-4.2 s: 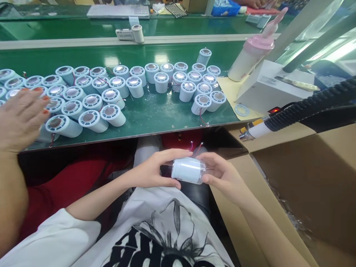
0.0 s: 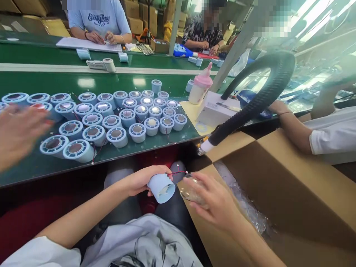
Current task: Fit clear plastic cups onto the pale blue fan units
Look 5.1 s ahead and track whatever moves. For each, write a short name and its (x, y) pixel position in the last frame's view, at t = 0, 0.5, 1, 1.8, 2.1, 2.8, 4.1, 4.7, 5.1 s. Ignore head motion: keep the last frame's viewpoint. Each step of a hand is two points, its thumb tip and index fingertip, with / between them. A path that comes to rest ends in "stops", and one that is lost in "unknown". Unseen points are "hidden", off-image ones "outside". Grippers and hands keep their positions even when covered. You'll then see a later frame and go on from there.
pale blue fan unit: (161, 188) (163, 181) (165, 185) (187, 161) (194, 156) (173, 184) (192, 159) (187, 168) (178, 185)
clear plastic cup: (192, 191) (175, 183) (172, 186) (192, 164) (199, 159) (178, 185) (195, 162) (191, 170) (183, 186)
left hand: (169, 170)/(172, 179) (169, 198)/(169, 172) (167, 205)/(174, 175) (186, 171)/(190, 152) (193, 167)/(196, 149) (167, 204)/(178, 169) (195, 161)/(197, 149) (181, 181)/(189, 158) (170, 203)/(182, 169)
right hand: (199, 195)/(189, 178) (176, 182)/(175, 189) (180, 178)/(184, 192) (192, 175)/(196, 163) (198, 169)/(202, 158) (183, 199)/(182, 176) (201, 165)/(197, 161) (192, 181)/(195, 165) (184, 202)/(187, 181)

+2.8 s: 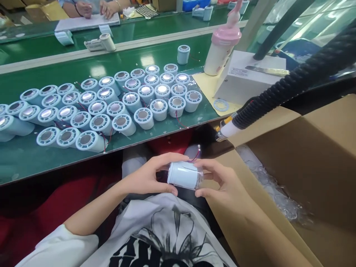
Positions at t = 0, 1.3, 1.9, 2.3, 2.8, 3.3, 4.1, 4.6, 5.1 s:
pale blue fan unit: (183, 175) (209, 144) (204, 156) (190, 177) (182, 185) (180, 186) stops
clear plastic cup: (190, 177) (213, 148) (209, 159) (196, 179) (189, 186) (186, 186) (184, 188) (183, 185) (182, 185)
left hand: (177, 196)/(188, 159) (210, 148)/(212, 132) (193, 171)/(203, 145) (180, 195)/(194, 159) (173, 204)/(188, 164) (173, 204)/(188, 166) (170, 207)/(187, 170) (176, 200)/(185, 166) (174, 201)/(185, 162)
right hand: (195, 192)/(194, 166) (218, 151)/(213, 146) (206, 170)/(210, 152) (198, 193)/(200, 171) (196, 200)/(195, 173) (197, 190)/(194, 172) (193, 164)/(182, 188) (198, 180)/(183, 175) (191, 201)/(185, 174)

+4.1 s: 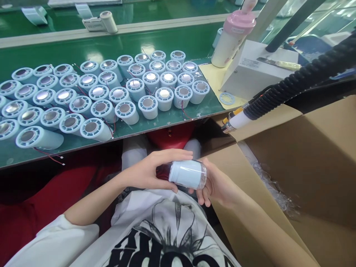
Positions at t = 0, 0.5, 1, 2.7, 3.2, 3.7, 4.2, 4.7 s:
pale blue fan unit: (186, 174) (185, 170) (186, 172) hidden (138, 40) stops
clear plastic cup: (192, 175) (191, 172) (189, 173) hidden (139, 44) stops
pale blue fan unit: hidden hidden hidden hidden hidden (156, 151) (170, 156) (172, 160)
clear plastic cup: hidden hidden hidden hidden hidden hidden (187, 157) (187, 166)
left hand: (174, 194)/(193, 158) (181, 187)/(191, 156) (179, 188)/(190, 151) unknown
right hand: (198, 154)/(186, 177) (204, 169)/(187, 165) (196, 189)/(190, 163) unknown

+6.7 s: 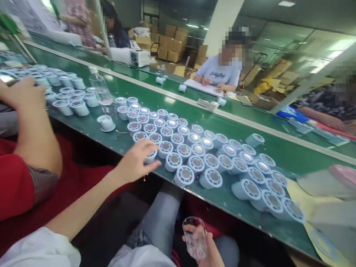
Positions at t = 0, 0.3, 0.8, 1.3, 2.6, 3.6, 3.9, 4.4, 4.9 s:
clear plastic cup: hidden (211, 248) (243, 255) outside outside outside outside outside outside
pale blue fan unit: (184, 177) (187, 174) (201, 230) (221, 243) outside outside (259, 262) outside outside
left hand: (153, 158)/(156, 149) (198, 190)/(187, 170) (207, 215)/(207, 217) outside/(230, 232) outside/(250, 252) outside/(251, 254) outside/(269, 236) outside outside

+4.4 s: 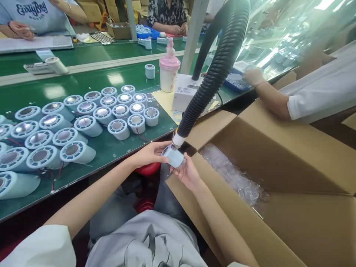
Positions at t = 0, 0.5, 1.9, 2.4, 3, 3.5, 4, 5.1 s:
clear plastic cup: (177, 159) (163, 186) hidden (55, 95) stops
pale blue fan unit: (173, 156) (158, 185) hidden (54, 92) stops
pale blue fan unit: (77, 153) (77, 153) (77, 153) (77, 153) (118, 182) (135, 189) (145, 186) (144, 196)
clear plastic cup: hidden hidden hidden hidden (153, 189) (152, 186) (149, 186) (147, 195)
left hand: (170, 163)/(176, 143) (154, 203)/(162, 173) unknown
right hand: (182, 153)/(170, 157) (175, 168)/(159, 188) unknown

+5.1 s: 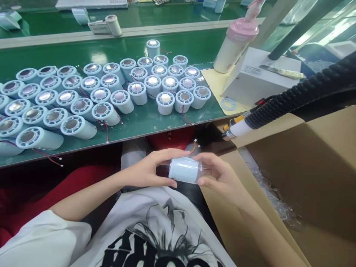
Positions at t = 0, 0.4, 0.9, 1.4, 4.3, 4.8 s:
pale blue fan unit: (184, 170) (183, 171) (184, 175) (183, 176) (140, 47) (140, 47)
clear plastic cup: (191, 171) (190, 173) (191, 177) (189, 178) (140, 50) (140, 50)
pale blue fan unit: hidden hidden hidden hidden (132, 142) (171, 161)
left hand: (177, 187)/(191, 152) (175, 189)/(190, 152) (175, 195)/(191, 158) (172, 195)/(192, 160) (127, 114)/(139, 132) (179, 165)/(182, 157)
right hand: (196, 179)/(193, 161) (194, 185)/(194, 162) (197, 177)/(193, 164) (197, 160)/(189, 170) unknown

